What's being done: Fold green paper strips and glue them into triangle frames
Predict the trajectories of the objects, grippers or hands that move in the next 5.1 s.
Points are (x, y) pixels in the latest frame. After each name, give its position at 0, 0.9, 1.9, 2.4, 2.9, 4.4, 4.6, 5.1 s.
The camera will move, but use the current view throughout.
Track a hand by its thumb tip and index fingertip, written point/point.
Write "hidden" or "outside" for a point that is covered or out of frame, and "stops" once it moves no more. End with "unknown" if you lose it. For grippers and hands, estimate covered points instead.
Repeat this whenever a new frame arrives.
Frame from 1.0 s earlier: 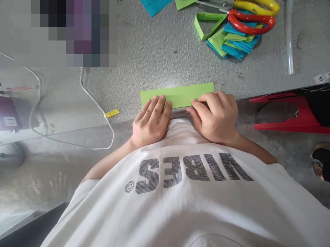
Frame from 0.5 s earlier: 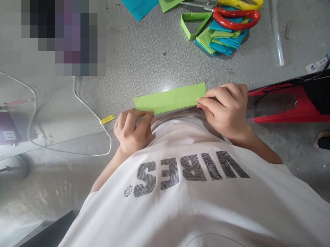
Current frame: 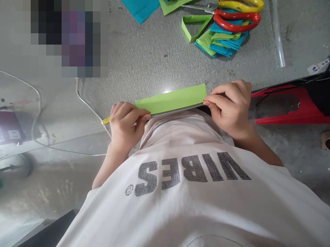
green paper strip: (172, 100) (173, 99) (175, 97) (174, 98) (176, 98) (179, 98) (174, 96) (173, 92)
left hand: (147, 112)/(148, 115) (138, 107)/(149, 107) (149, 114)/(154, 111) (161, 115)/(165, 110) (166, 111)/(171, 106) (183, 119)/(177, 100) (180, 117)/(173, 98) (179, 118)/(184, 95)
right hand: (205, 99)/(202, 103) (204, 95)/(203, 97) (168, 118)/(152, 113) (173, 107)/(166, 107) (179, 108)/(176, 105) (192, 99)/(193, 102) (181, 111)/(173, 102) (179, 112)/(172, 95)

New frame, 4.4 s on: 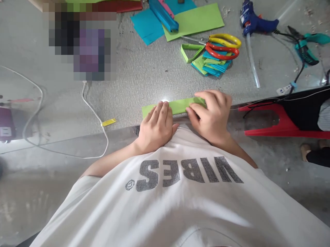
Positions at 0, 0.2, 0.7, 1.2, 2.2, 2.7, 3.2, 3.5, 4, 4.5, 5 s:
green paper strip: (176, 106) (172, 105) (171, 101) (170, 103) (172, 110) (173, 103) (174, 104) (172, 104) (171, 103) (173, 113) (174, 111)
left hand: (178, 125)/(174, 108) (176, 123)/(171, 106) (175, 124)/(180, 104) (159, 125)/(156, 107) (145, 114)/(142, 120) (161, 118)/(170, 112) (174, 122)/(174, 103) (168, 121)/(167, 103) (170, 121)/(167, 103) (158, 121)/(160, 115) (154, 111)/(153, 117)
right hand: (187, 108)/(188, 111) (177, 118)/(170, 109) (175, 119)/(169, 103) (181, 117)/(175, 106) (188, 104)/(194, 108) (189, 104)/(192, 107) (190, 102)/(193, 108) (189, 101)/(189, 105) (173, 121)/(169, 104) (190, 111)/(188, 113) (192, 105)/(194, 112)

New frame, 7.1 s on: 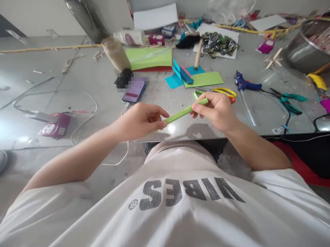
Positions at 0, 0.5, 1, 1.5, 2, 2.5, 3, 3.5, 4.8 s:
green paper strip: (185, 112) (172, 106) (170, 103) (172, 100) (170, 96) (171, 96) (166, 96) (165, 100) (171, 101)
green paper triangle frame: (199, 95) (199, 95) (199, 96) (182, 96) (178, 93) (177, 93) (172, 91) (171, 95) (180, 105)
left hand: (166, 125)/(166, 122) (180, 110)/(174, 104) (173, 107)/(171, 101) (168, 105)/(170, 99) (170, 99)/(170, 91) (174, 93)/(168, 96) (166, 89)/(162, 93) (169, 90)/(161, 97) (172, 98)/(171, 97)
right hand: (185, 105)/(194, 111) (163, 95)/(177, 99) (198, 93)/(199, 94) (179, 102)/(180, 104) (176, 99)/(171, 97) (176, 105)/(173, 103) (165, 109)/(164, 100) (169, 103)/(164, 106) (180, 93)/(176, 97)

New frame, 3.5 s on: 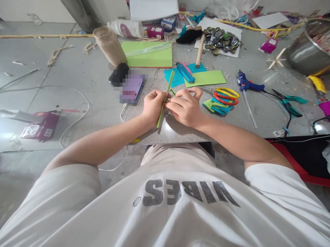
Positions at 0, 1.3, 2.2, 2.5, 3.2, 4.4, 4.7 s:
green paper strip: (165, 100) (172, 101) (171, 100) (173, 102) (169, 99) (163, 97) (162, 99)
green paper triangle frame: (172, 95) (182, 106) (178, 109) (181, 110) (182, 108) (173, 105) (170, 104)
left hand: (170, 89)/(161, 97) (173, 99)/(171, 97) (173, 98)/(174, 95) (181, 102)/(175, 94) (183, 99)/(173, 91) (165, 87)/(166, 87) (164, 90)/(167, 86)
right hand: (169, 104)/(163, 107) (181, 93)/(177, 97) (179, 100)/(179, 103) (178, 101)/(180, 104) (170, 99)/(176, 98) (170, 110)/(170, 107) (164, 107)/(173, 107)

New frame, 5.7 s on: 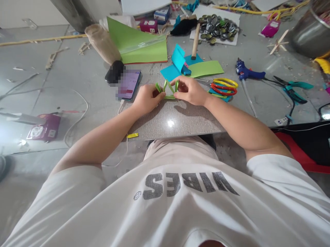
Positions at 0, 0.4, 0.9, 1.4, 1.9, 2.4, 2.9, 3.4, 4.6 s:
green paper strip: (168, 97) (172, 104) (175, 102) (171, 105) (168, 108) (167, 112) (167, 117) (169, 115) (171, 113)
green paper triangle frame: (170, 89) (173, 101) (196, 89) (190, 87) stops
left hand: (164, 95)/(158, 97) (165, 98)/(164, 100) (164, 103)/(164, 104) (161, 103)/(163, 103) (161, 102)/(161, 100) (161, 105)/(161, 104) (162, 113)/(164, 113) (161, 114)/(164, 115) (168, 113)/(163, 114)
right hand: (168, 95)/(169, 89) (169, 95)/(176, 92) (191, 87)/(197, 85) (180, 107)/(173, 107) (175, 118)/(169, 114) (171, 137)/(166, 119) (166, 132)/(169, 131) (170, 126)/(175, 126) (174, 115)/(175, 118)

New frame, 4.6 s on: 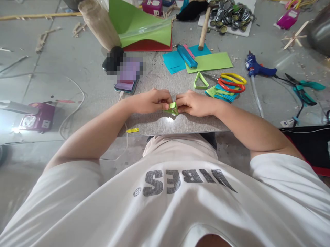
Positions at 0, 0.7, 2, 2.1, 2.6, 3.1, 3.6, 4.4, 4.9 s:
green paper strip: (173, 108) (174, 109) (176, 113) (176, 113) (174, 109) (172, 100) (174, 100) (177, 106) (181, 105)
left hand: (170, 108)/(165, 109) (173, 110)/(170, 110) (177, 115)/(167, 117) (178, 116)/(167, 117) (176, 107)/(172, 104) (168, 74)/(167, 86) (168, 82)/(166, 82) (172, 107)/(172, 107) (171, 103)/(172, 105)
right hand: (176, 111)/(178, 114) (174, 111)/(178, 114) (177, 114)/(179, 116) (178, 115)/(180, 116) (179, 114)/(183, 115) (178, 111)/(182, 111) (172, 110)/(185, 111) (178, 110)/(182, 107) (261, 69)/(254, 60)

